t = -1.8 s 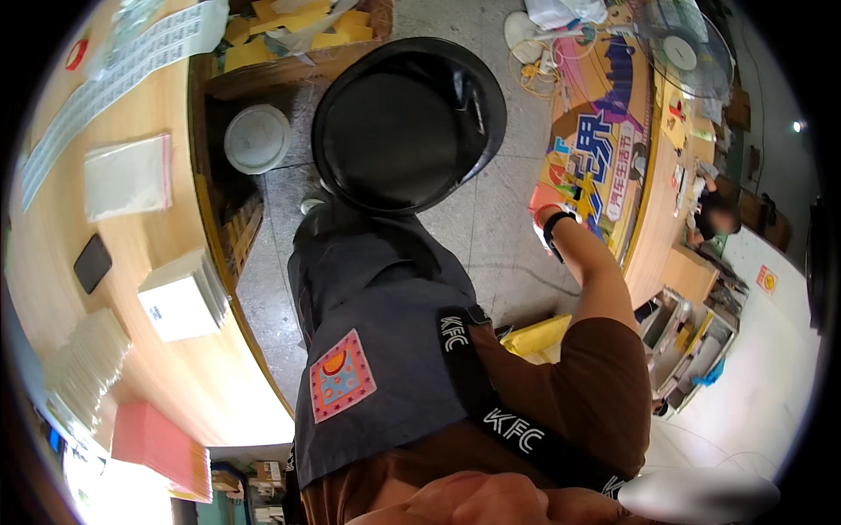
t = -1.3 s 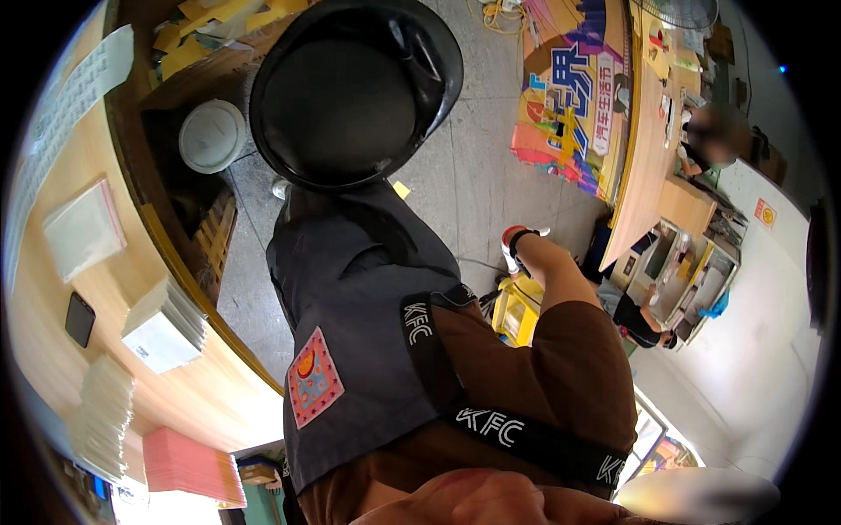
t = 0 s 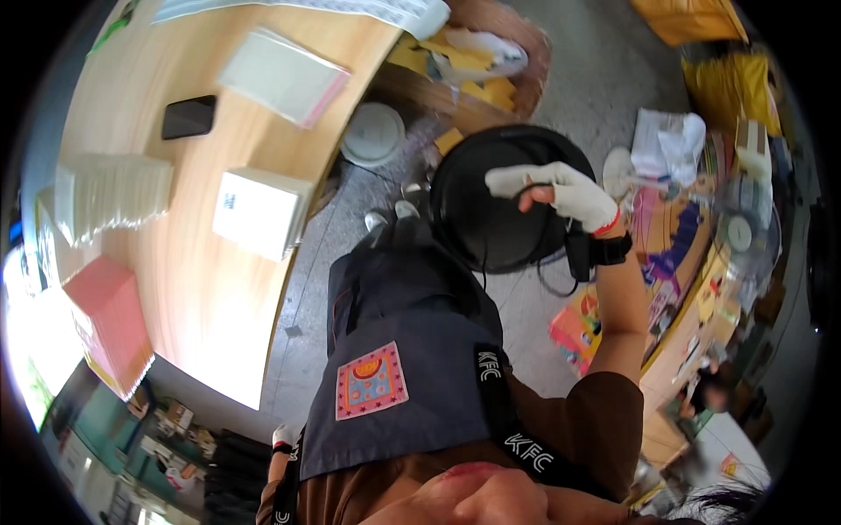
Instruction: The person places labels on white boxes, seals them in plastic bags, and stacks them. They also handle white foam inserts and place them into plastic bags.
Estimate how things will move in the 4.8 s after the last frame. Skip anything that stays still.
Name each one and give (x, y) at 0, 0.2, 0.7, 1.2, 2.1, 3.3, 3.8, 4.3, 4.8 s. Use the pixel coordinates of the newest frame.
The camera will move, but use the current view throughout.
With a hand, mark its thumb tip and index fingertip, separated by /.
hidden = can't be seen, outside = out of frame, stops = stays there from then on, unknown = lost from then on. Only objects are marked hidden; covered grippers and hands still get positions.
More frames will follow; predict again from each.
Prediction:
stack of clear plastic bags: (284, 76) (284, 76) (284, 76) (284, 76) (284, 76) (284, 76) (274, 60) (269, 69) (272, 72)
right hand: (534, 192)/(512, 186) (524, 172)/(519, 191) (546, 129)/(531, 161) outside outside/(514, 1) (512, 53)/(499, 36) (732, 43)/(673, 3) outside (288, 42)/(278, 29)

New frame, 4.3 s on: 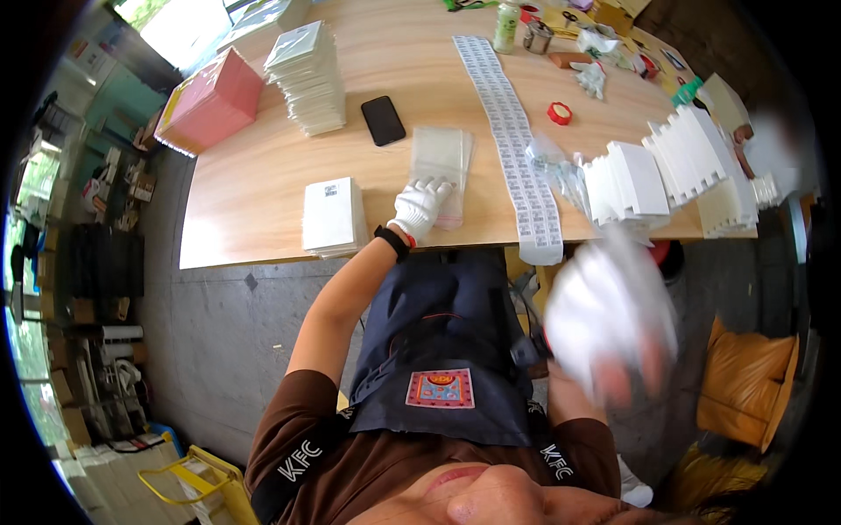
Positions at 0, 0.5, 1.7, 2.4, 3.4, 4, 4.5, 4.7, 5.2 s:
left hand: (441, 201)/(447, 189) (438, 202)/(442, 192) (431, 221)/(428, 190) (460, 307)/(468, 281) (460, 312)/(468, 285) (458, 312)/(465, 285) (458, 312)/(466, 285) (464, 316)/(473, 289) (575, 248)/(594, 218)
right hand: (591, 303)/(585, 272) (466, 168)/(473, 154) (643, 209)/(656, 198) (650, 211)/(658, 200) (650, 211)/(662, 200) (653, 210)/(662, 200) (651, 211)/(661, 198) (646, 217)/(661, 200) (645, 217)/(645, 196)

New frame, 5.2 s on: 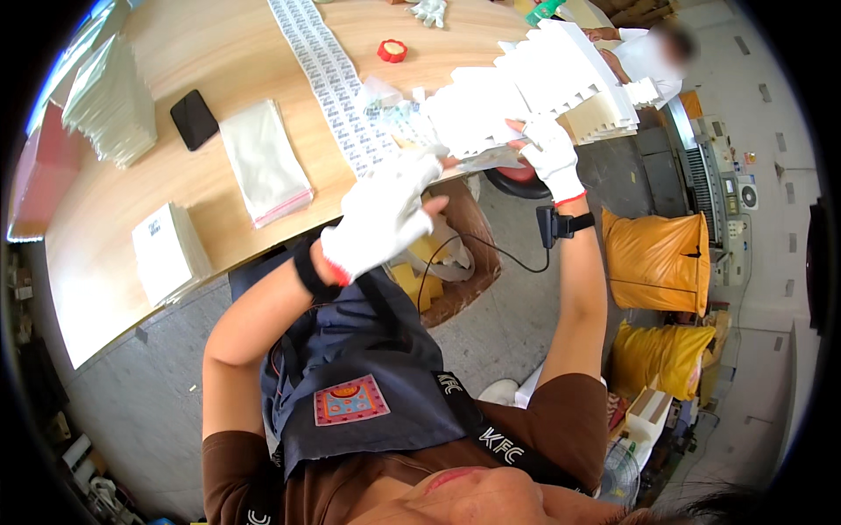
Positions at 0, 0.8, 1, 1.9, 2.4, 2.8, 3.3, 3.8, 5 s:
bundle of white cards: (481, 102) (493, 103) (495, 103) (490, 109) (490, 118) (488, 133) (345, 233) (319, 307) (316, 306)
left hand: (434, 206)/(451, 166) (484, 128)/(490, 114) (486, 127)/(491, 114) (489, 116)/(491, 108) (479, 143)/(483, 139) (449, 127)/(481, 132) (333, 250)/(364, 215) (316, 290)/(349, 257) (293, 296)/(314, 295)
right hand: (513, 144)/(510, 123) (512, 136)/(506, 122) (514, 135)/(508, 121) (512, 133)/(511, 119) (520, 130)/(520, 120) (520, 169)/(522, 149) (389, 232)/(390, 229) (308, 330)/(327, 306) (425, 170)/(432, 160)

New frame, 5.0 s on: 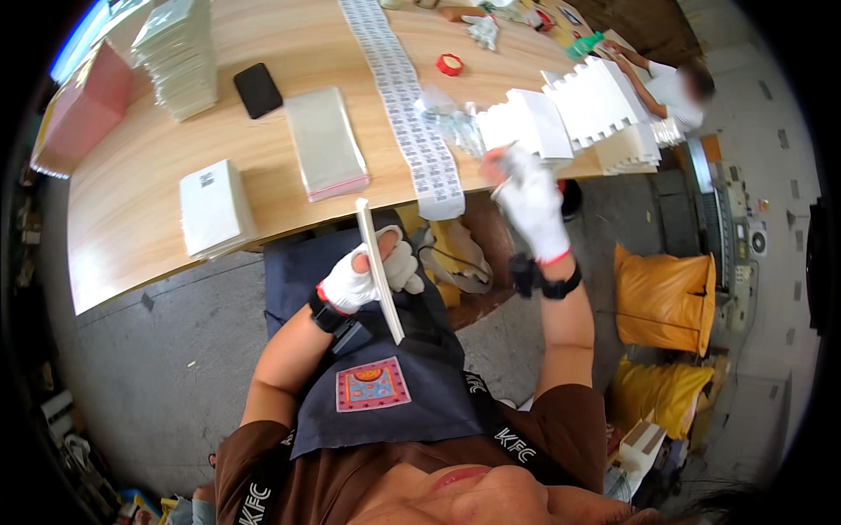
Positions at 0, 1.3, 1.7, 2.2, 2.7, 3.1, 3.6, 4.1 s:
bundle of white cards: (380, 272) (364, 268) (364, 268) (362, 267) (375, 265) (404, 228) (490, 131) (477, 141)
left hand: (364, 256)/(376, 263) (350, 256)/(364, 267) (352, 255)/(363, 267) (345, 257)/(366, 265) (363, 250)/(375, 262) (388, 216)/(412, 217) (490, 111)/(484, 110) (472, 118)/(477, 123)
right hand: (490, 170)/(495, 164) (556, 156)/(569, 144) (560, 156)/(568, 143) (565, 155)/(570, 144) (564, 148)/(568, 141) (564, 157)/(579, 160) (542, 162)/(544, 147) (554, 155)/(549, 147)

